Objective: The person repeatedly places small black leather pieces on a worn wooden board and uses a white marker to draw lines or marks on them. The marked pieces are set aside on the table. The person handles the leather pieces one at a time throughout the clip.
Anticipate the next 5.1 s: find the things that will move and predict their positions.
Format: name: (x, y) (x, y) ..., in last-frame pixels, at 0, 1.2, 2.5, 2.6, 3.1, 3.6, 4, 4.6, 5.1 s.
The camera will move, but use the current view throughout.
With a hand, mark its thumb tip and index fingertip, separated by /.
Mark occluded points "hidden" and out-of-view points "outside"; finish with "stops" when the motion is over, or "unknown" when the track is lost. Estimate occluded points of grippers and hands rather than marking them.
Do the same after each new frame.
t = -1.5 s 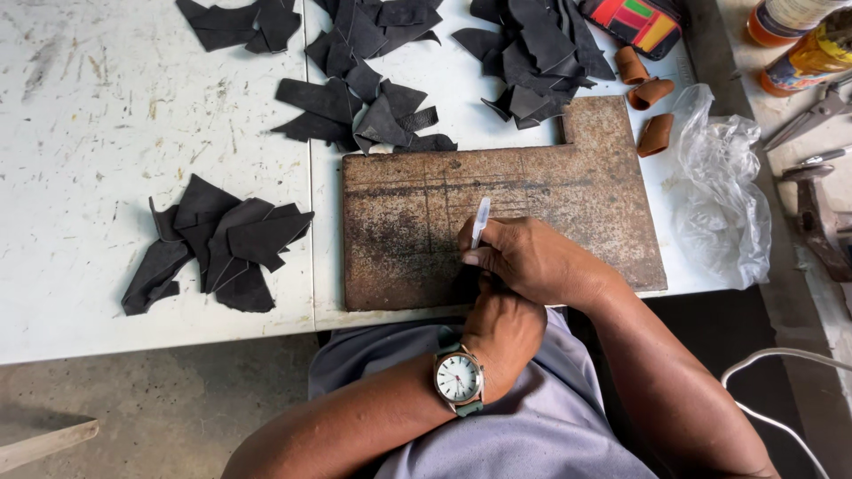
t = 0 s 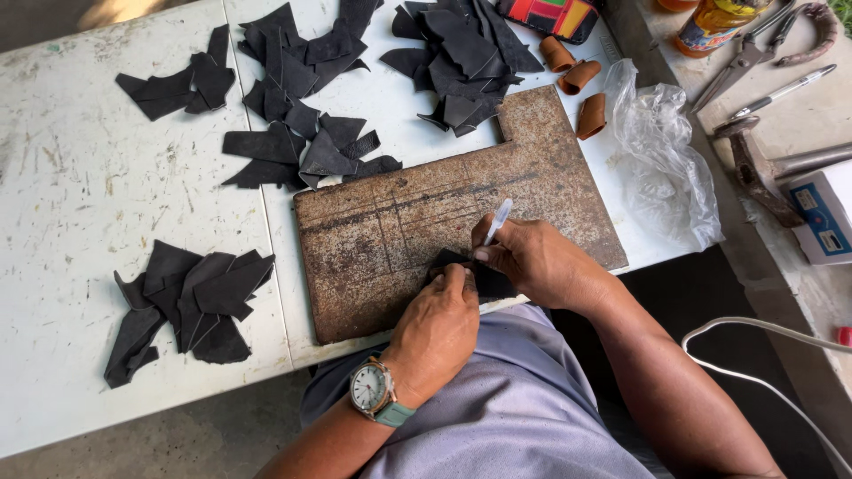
white marker pen: (495, 225) (587, 169) (571, 177) (571, 178) (579, 178) (500, 229) (488, 260) (502, 235) (438, 230)
small brown template strip: hidden (528, 189) (506, 195) (508, 197) (521, 199) (443, 268) (471, 288) (451, 266) (413, 286)
black tapered leather piece: (477, 275) (445, 234) (267, 155) (271, 148) (236, 178) stops
black oblong leather piece: (324, 157) (324, 157) (324, 157) (324, 157) (280, 147) (453, 227) (443, 259) (430, 270) (423, 267)
left hand: (465, 306)/(460, 287) (412, 233)/(409, 212) (278, 177)/(256, 138) (298, 165)/(262, 131) (240, 164)/(248, 154) (426, 272)/(430, 271) (445, 253)/(443, 232) (407, 269)/(384, 289) (402, 302)/(401, 291)
right hand: (478, 256)/(481, 244) (542, 202)/(544, 198) (525, 211)/(520, 206) (526, 213)/(521, 206) (534, 211)/(531, 206) (454, 271)/(451, 267) (483, 281)/(477, 274) (479, 268)/(473, 258) (444, 268)/(444, 229)

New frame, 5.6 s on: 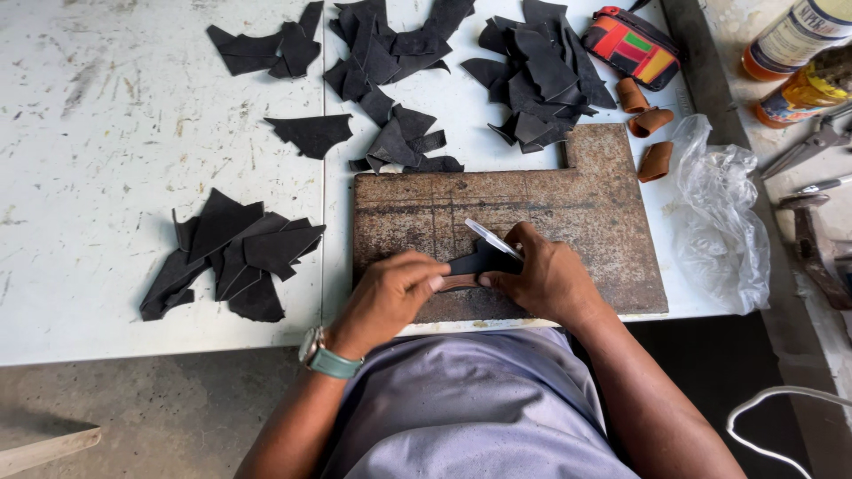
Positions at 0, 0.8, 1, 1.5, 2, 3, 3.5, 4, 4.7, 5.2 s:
white marker pen: (494, 239) (514, 233) (509, 235) (475, 263) (493, 254) (476, 260) (471, 254) (560, 217) (442, 244) (437, 252)
small brown template strip: (458, 282) (470, 261) (470, 281) (454, 286) (451, 285) (452, 288) (464, 284) (457, 290) hidden hidden
black oblong leather piece: (477, 263) (481, 272) (482, 271) (461, 273) (460, 273) (456, 272) (460, 268) (482, 274) (447, 297) (445, 301)
left hand: (442, 283)/(448, 271) (467, 255)/(463, 254) (463, 268)/(456, 259) (438, 296)/(433, 277) (431, 286)/(431, 276) (436, 288)/(434, 279) (442, 292)/(455, 288) (479, 323)/(465, 296) (487, 352)/(478, 345) (488, 350)/(480, 348)
right hand: (481, 282)/(512, 248) (512, 275)/(524, 250) (495, 274)/(499, 249) (478, 295)/(475, 267) (478, 295)/(478, 271) (475, 283)/(479, 271) (476, 280)/(479, 262) (535, 220)/(507, 233) (432, 285)/(430, 266) (431, 287)/(437, 274)

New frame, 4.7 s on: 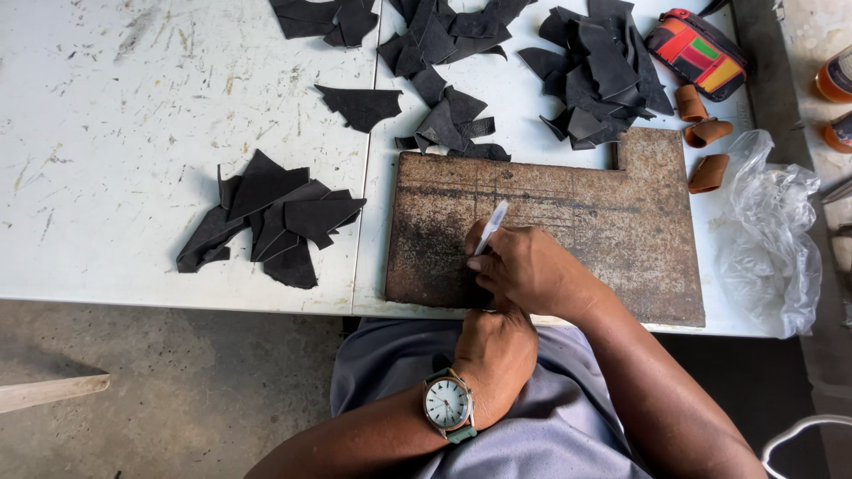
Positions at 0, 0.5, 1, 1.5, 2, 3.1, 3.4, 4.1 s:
white marker pen: (489, 230) (480, 238) (517, 234) (500, 245) (492, 228) (481, 235) (493, 236) (489, 247)
left hand: (514, 345)/(505, 338) (514, 344)/(507, 341) (507, 328)/(496, 288) (507, 327)/(500, 278) (509, 329)/(496, 290) (508, 338)/(500, 331) (507, 339)/(494, 320) (507, 322)/(499, 277)
right hand: (473, 270)/(474, 252) (470, 273)/(477, 260) (496, 270)/(500, 256) (494, 278)/(511, 255) (478, 265)/(483, 257) (470, 276)/(475, 261) (477, 270)/(480, 256) (492, 285)/(504, 257)

